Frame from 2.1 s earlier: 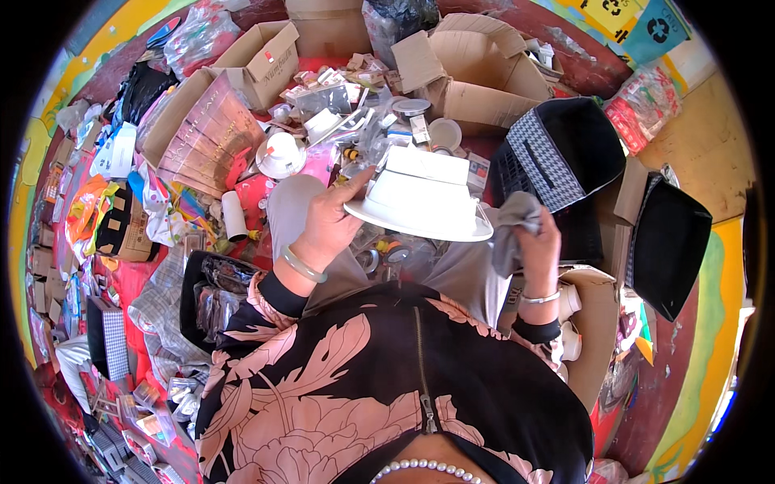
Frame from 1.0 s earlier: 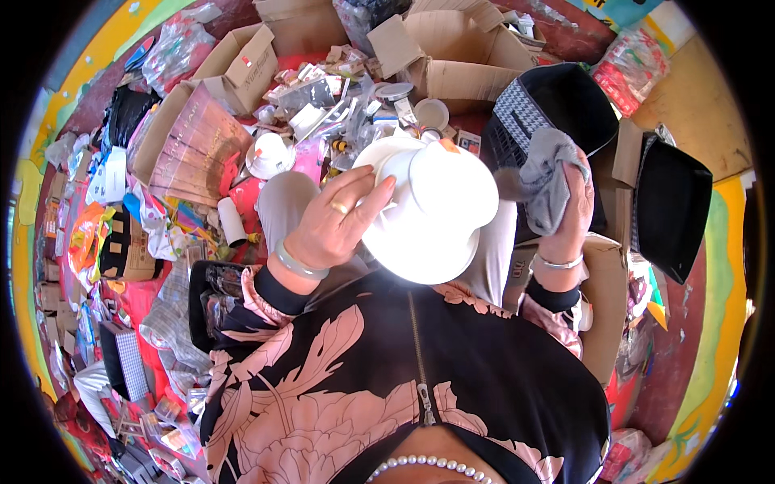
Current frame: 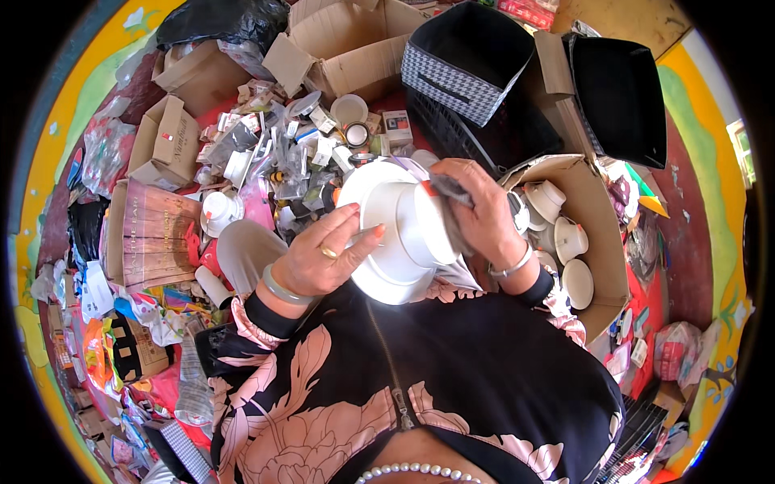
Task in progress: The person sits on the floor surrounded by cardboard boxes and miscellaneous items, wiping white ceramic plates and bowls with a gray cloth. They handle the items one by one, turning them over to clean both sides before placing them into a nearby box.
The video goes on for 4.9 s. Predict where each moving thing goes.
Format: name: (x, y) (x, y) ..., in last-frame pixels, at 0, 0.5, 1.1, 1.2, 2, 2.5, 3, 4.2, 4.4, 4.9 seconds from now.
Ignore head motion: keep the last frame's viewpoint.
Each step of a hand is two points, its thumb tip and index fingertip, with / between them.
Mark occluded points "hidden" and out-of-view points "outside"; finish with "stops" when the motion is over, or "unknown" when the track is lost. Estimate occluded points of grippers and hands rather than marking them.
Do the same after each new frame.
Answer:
white round downlight fixture: (397, 230) (412, 202) (625, 264) (619, 284) (542, 322) (522, 330) (522, 319) (527, 318) (522, 317) hidden
gray cloth: (452, 206) (479, 275) (608, 323) (600, 337) (566, 344) hidden hidden hidden hidden hidden
left hand: (357, 243)/(380, 225) (366, 198)/(383, 173) (387, 180)/(400, 161) (382, 178)/(392, 163) (388, 190)/(397, 179) (391, 193)/(399, 182) (387, 196)/(396, 184) (358, 214)/(362, 203) (352, 211)/(356, 199) (238, 192)/(234, 186)
right hand: (456, 200)/(442, 175) (480, 220)/(455, 218) (635, 299)/(632, 291) (628, 315)/(624, 308) (563, 329)/(562, 325) (548, 323)/(547, 322) (555, 317)/(552, 316) (544, 335)/(545, 337) (548, 309)/(549, 311) (552, 306)/(553, 305)

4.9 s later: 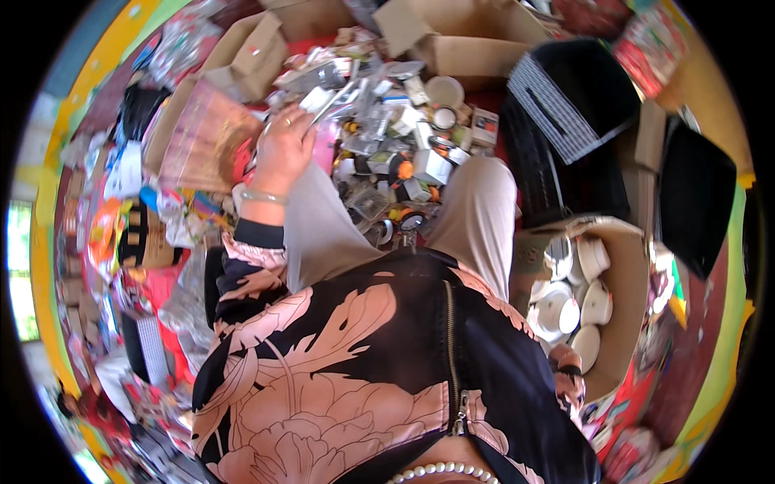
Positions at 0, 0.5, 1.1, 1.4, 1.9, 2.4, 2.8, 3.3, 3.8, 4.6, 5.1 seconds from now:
white round downlight fixture: (286, 135) (286, 135) (286, 135) (283, 141) (273, 140) (280, 86) (326, 111) (288, 61) (312, 67) (342, 100) (336, 87)
gray cloth: hidden (537, 243) (426, 188) (431, 184) (438, 185) (467, 175) (499, 178) (455, 94) (414, 64) (422, 43) (329, 80)
left hand: (314, 128)/(312, 120) (211, 153)/(210, 160) (275, 157)/(263, 150) (300, 141)/(281, 123) (278, 144)/(256, 129) (242, 108)/(265, 81) (284, 123)/(321, 93) (272, 65)/(275, 50) (291, 72)/(306, 62) (308, 100)/(328, 88) (305, 87)/(342, 74)
right hand: (555, 358)/(556, 357) (547, 210)/(531, 198) (407, 157)/(405, 162) (416, 164)/(412, 168) (428, 160)/(423, 162) (474, 119)/(462, 122) (520, 149)/(505, 132) (483, 79)/(471, 73) (447, 53)/(444, 49) (438, 1)/(431, 15) (339, 105)/(327, 87)

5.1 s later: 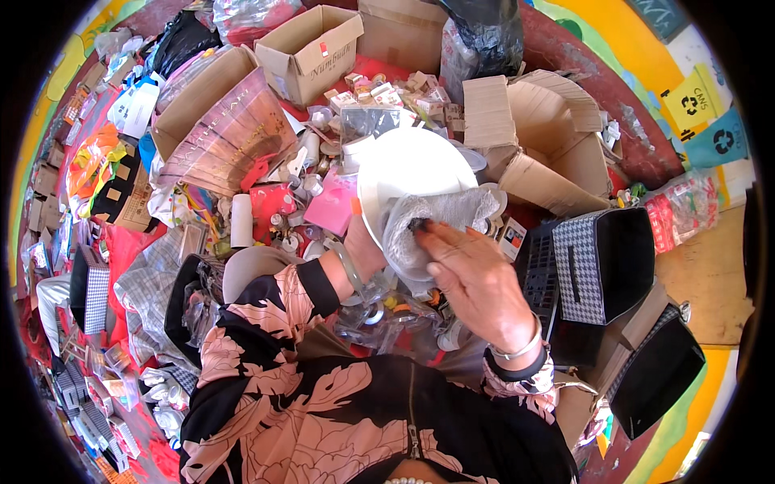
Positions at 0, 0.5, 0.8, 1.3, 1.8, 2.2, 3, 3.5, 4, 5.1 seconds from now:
white round downlight fixture: (417, 196) (440, 221) (423, 188) (447, 224) (442, 209) (468, 201) (403, 172) (444, 203) (445, 229) (408, 174)
gray cloth: (434, 227) (457, 200) (453, 204) (472, 229) (490, 199) (408, 228) (441, 211) (412, 232) (477, 225) (436, 194)
left hand: (384, 179)/(430, 180) (408, 187)/(435, 180) (379, 172)/(409, 162) (411, 199)/(436, 175) (413, 198)/(425, 159) (406, 199)/(445, 175) (366, 163)/(389, 153) (399, 180)/(435, 178) (426, 207)/(446, 179) (397, 145)/(441, 139)
right hand: (431, 272)/(426, 235) (435, 229)/(438, 197) (451, 225)/(455, 204) (440, 235)/(449, 202) (460, 222)/(462, 198) (407, 270)/(417, 217) (455, 211)/(462, 181) (397, 269)/(408, 227) (489, 201)/(509, 161) (468, 217)/(469, 196)

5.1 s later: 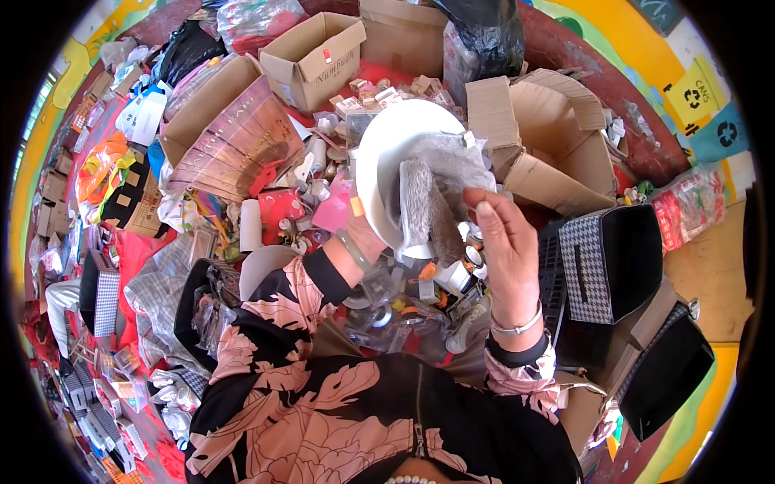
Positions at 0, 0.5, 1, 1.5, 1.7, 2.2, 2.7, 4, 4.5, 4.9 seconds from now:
white round downlight fixture: (409, 175) (435, 203) (433, 196) (438, 211) (439, 199) (423, 169) (401, 170) (431, 164) (436, 168) (444, 190)
gray cloth: (436, 194) (468, 219) (438, 200) (490, 190) (472, 198) (410, 234) (437, 195) (553, 214) (509, 212) (550, 225)
left hand: (398, 147)/(441, 141) (411, 185)/(433, 154) (400, 166)/(430, 160) (424, 189)/(440, 173) (425, 189)/(438, 177) (388, 160)/(418, 155) (370, 167)/(399, 159) (415, 174)/(386, 117) (426, 204)/(426, 142) (436, 218)/(441, 159)
right hand: (467, 215)/(468, 196) (459, 211)/(477, 172) (438, 249)/(423, 244) (498, 207)/(488, 189) (477, 218)/(468, 206) (416, 245)/(417, 205) (429, 239)/(433, 206) (585, 203)/(574, 170) (526, 200)/(527, 194) (584, 216)/(571, 215)

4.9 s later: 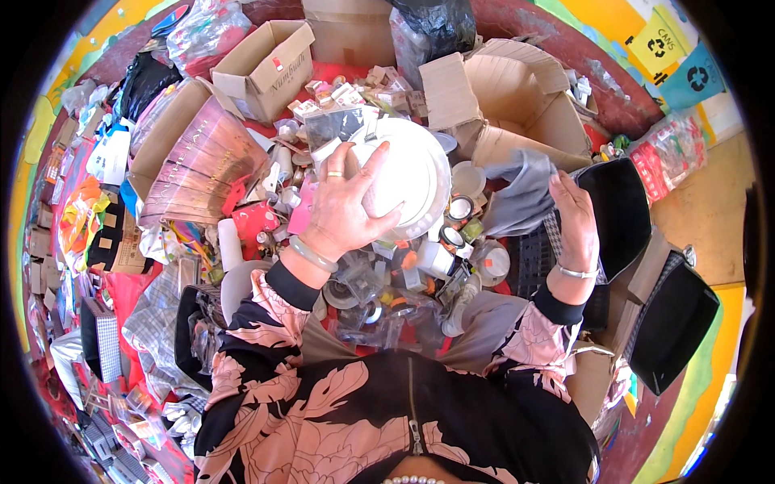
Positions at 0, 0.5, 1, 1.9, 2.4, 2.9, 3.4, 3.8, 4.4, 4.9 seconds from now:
white round downlight fixture: (397, 178) (408, 188) (409, 194) (420, 209) (404, 175) (411, 224) (465, 168) (431, 167) (416, 137) (402, 151)
gray cloth: (518, 194) (536, 196) (444, 175) (443, 172) (440, 172) (459, 198) (503, 205) (476, 204) (458, 188) (506, 163)
left hand: (396, 208)/(388, 147) (406, 218)/(400, 155) (417, 227)/(410, 164) (417, 241)/(434, 189) (408, 214)/(398, 146) (415, 274)/(454, 248) (369, 179)/(366, 154) (405, 181)/(422, 167) (355, 140)/(381, 131) (340, 140)/(363, 133)
right hand: (553, 178)/(540, 180) (570, 172)/(556, 166) (481, 187)/(486, 180) (460, 180)/(448, 180) (442, 214)/(433, 203) (462, 196)/(452, 193) (509, 186)/(498, 172) (482, 185)/(466, 173) (463, 177)/(452, 161) (479, 190)/(483, 174)

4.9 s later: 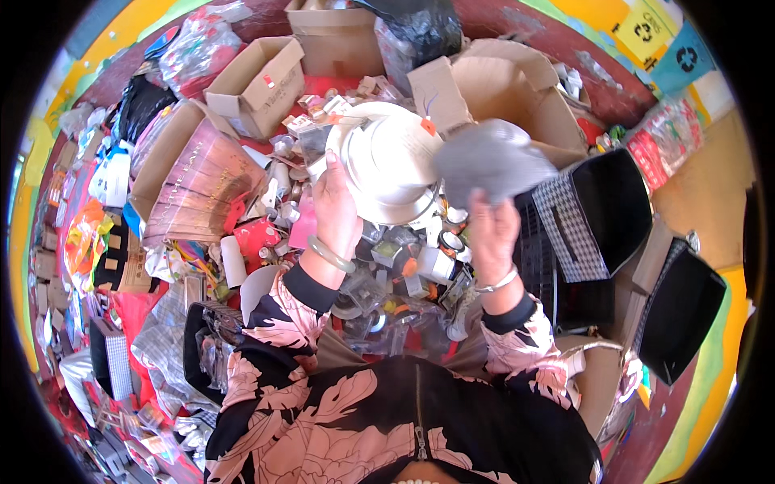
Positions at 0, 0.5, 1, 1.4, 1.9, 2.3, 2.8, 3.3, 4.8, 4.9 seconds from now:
white round downlight fixture: (387, 161) (421, 208) (380, 157) (388, 165) (382, 176) (383, 173) (387, 179) (389, 179) (365, 153) (371, 156)
gray cloth: (490, 163) (453, 148) (392, 221) (506, 175) (448, 170) (446, 176) (445, 217) (443, 234) (418, 221) (409, 213)
left hand: (326, 156)/(349, 146) (375, 183)/(394, 197) (317, 160)/(347, 146) (324, 159)/(344, 148) (325, 169)/(344, 154) (322, 166)/(345, 153) (327, 168)/(350, 157) (327, 169)/(349, 158) (304, 161)/(325, 146) (309, 162)/(333, 147)
right hand: (465, 193)/(469, 176) (463, 179)/(479, 144) (441, 229)/(433, 216) (513, 175)/(512, 158) (438, 197)/(441, 194) (430, 213)/(447, 178) (428, 220)/(444, 214) (431, 224)/(440, 217) (436, 208)/(436, 201) (421, 212)/(419, 197)

